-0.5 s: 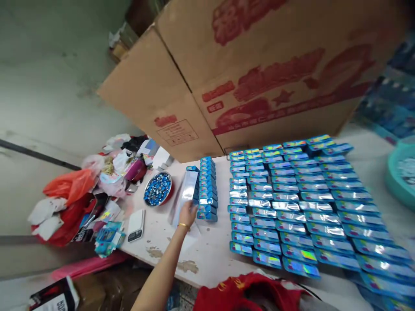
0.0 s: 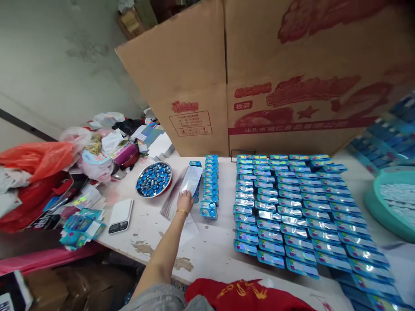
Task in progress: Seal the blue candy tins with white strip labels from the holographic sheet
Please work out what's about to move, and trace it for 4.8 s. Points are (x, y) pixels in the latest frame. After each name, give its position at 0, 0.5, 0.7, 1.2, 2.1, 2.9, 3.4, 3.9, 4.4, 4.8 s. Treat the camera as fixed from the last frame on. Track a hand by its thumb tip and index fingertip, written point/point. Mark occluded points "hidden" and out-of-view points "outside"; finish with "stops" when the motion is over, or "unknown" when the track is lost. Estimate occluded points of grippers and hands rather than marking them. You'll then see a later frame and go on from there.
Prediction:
holographic label sheet: (185, 192) (191, 180) (257, 234) (272, 290) (143, 247) (164, 221) (170, 218) (179, 220) (200, 209) (200, 207)
left hand: (193, 198)/(192, 195) (204, 222)/(209, 218) outside/(309, 287) (195, 232)/(184, 197) (127, 221)/(131, 223) (149, 201)/(151, 199) (160, 196)/(160, 202) (184, 188)/(180, 193) (208, 174)/(211, 171) (210, 172)/(212, 172)

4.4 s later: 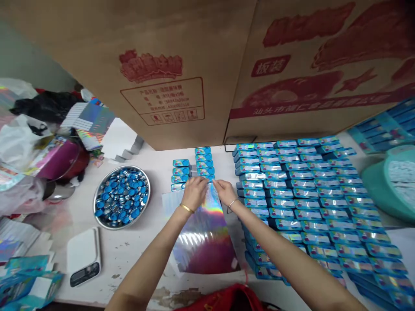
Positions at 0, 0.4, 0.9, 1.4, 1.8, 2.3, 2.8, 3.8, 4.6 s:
holographic label sheet: (201, 232) (200, 226) (200, 226) (196, 219) (196, 219) (196, 219) (196, 219) (196, 220) (196, 212)
white strip label: hidden hidden (203, 181) (208, 168) (207, 150) stops
white strip label: hidden hidden hidden hidden hidden hidden hidden (208, 191) (208, 154)
left hand: (207, 187)/(209, 181) (207, 180)/(210, 180) (199, 180)/(196, 183) (202, 164)/(199, 167) (200, 149)/(199, 150) (200, 150)/(199, 150) (201, 154)/(197, 149) (208, 194)/(210, 195) (200, 154)/(200, 156)
right hand: (212, 180)/(218, 190) (210, 170)/(215, 181) (213, 172)/(212, 179) (214, 164)/(215, 170) (214, 147)/(218, 145) (213, 148)/(215, 140) (217, 157)/(213, 152) (210, 174)/(210, 179) (214, 152)/(216, 159)

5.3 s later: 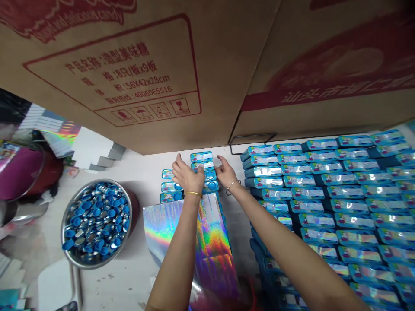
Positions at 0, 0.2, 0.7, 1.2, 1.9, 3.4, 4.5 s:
holographic label sheet: (195, 251) (195, 251) (196, 272) (198, 265) (192, 269) (197, 285) (194, 268)
white strip label: hidden hidden hidden (205, 251) (209, 175) stops
left hand: (200, 166)/(180, 153) (194, 170)/(190, 161) (197, 208)/(198, 205) (200, 251)/(197, 254) (199, 177)/(198, 181) (196, 226)/(200, 220) (202, 185)/(201, 189)
right hand: (214, 165)/(215, 156) (218, 171)/(217, 162) (205, 203)/(207, 204) (207, 203)/(207, 200) (220, 172)/(221, 180) (203, 216)/(206, 218) (224, 184)/(225, 191)

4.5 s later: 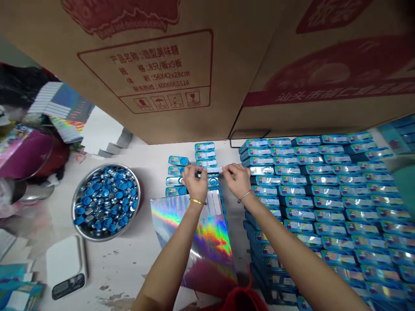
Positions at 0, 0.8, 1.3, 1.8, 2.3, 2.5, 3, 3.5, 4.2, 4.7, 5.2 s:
holographic label sheet: (195, 240) (195, 240) (197, 246) (195, 250) (195, 256) (190, 245) (190, 245) (190, 245) (191, 260) (195, 257) (192, 262)
white strip label: hidden hidden hidden hidden (185, 221) (197, 212) (215, 181) stops
white strip label: hidden hidden hidden hidden hidden hidden hidden hidden hidden (182, 253) (202, 216)
left hand: (204, 169)/(203, 172) (206, 170)/(193, 162) (191, 197)/(191, 191) (188, 206)/(194, 201) (176, 225)/(169, 228) (190, 209)/(184, 212) (207, 182)/(206, 185) (205, 181)/(195, 173) (179, 214)/(181, 209) (178, 258)/(177, 261) (193, 215)/(189, 219)
right hand: (224, 168)/(224, 175) (220, 174)/(214, 159) (207, 198)/(202, 189) (196, 199)/(198, 204) (199, 213)/(197, 200) (206, 211)/(207, 220) (223, 179)/(224, 185) (221, 183)/(223, 171) (189, 207)/(191, 211) (191, 208)/(192, 205) (211, 216)/(211, 223)

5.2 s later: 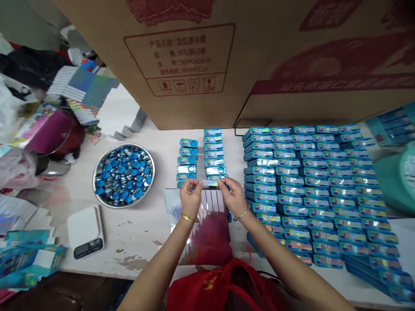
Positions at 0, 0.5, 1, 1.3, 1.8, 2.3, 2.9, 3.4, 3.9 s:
holographic label sheet: (201, 226) (201, 226) (201, 226) (203, 227) (195, 245) (198, 244) (205, 240) (204, 232) (204, 232)
white strip label: (210, 183) (221, 169) stops
white strip label: hidden hidden hidden hidden hidden hidden (189, 232) (202, 202) (224, 178)
left hand: (203, 181)/(199, 185) (215, 168)/(213, 171) (217, 168)/(206, 159) (198, 183)/(196, 177) (180, 213)/(181, 210) (184, 210)/(185, 209) (187, 239)/(188, 239) (195, 202)/(190, 206) (216, 179)/(215, 181)
right hand: (218, 181)/(218, 189) (229, 166)/(229, 172) (227, 171)/(227, 161) (230, 176)/(228, 168) (195, 209)/(196, 211) (190, 209)/(193, 211) (193, 201)/(193, 204) (210, 204)/(212, 209) (232, 177)/(232, 181)

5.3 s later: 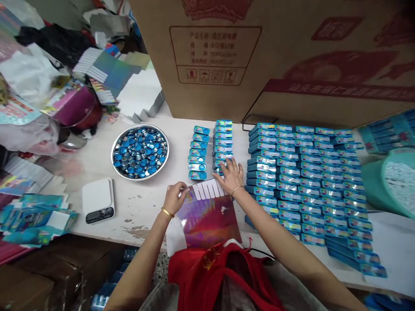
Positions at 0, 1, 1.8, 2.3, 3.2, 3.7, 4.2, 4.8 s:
holographic label sheet: (207, 214) (202, 218) (182, 207) (182, 201) (182, 201) (182, 201) (182, 201) (185, 206)
white strip label: hidden hidden (173, 195) (215, 182) (229, 169) stops
left hand: (188, 189)/(187, 188) (182, 195)/(188, 190) (168, 199)/(166, 200) (210, 180)/(205, 181) (225, 169)/(219, 162) (225, 164)/(222, 162) (225, 169)/(216, 156) (183, 175)/(181, 175)
right hand: (214, 174)/(220, 164) (189, 186)/(191, 191) (178, 174)/(176, 168) (223, 183)/(224, 188) (237, 169)/(235, 171) (236, 170)/(238, 164) (238, 166)/(239, 164) (228, 172)/(227, 166)

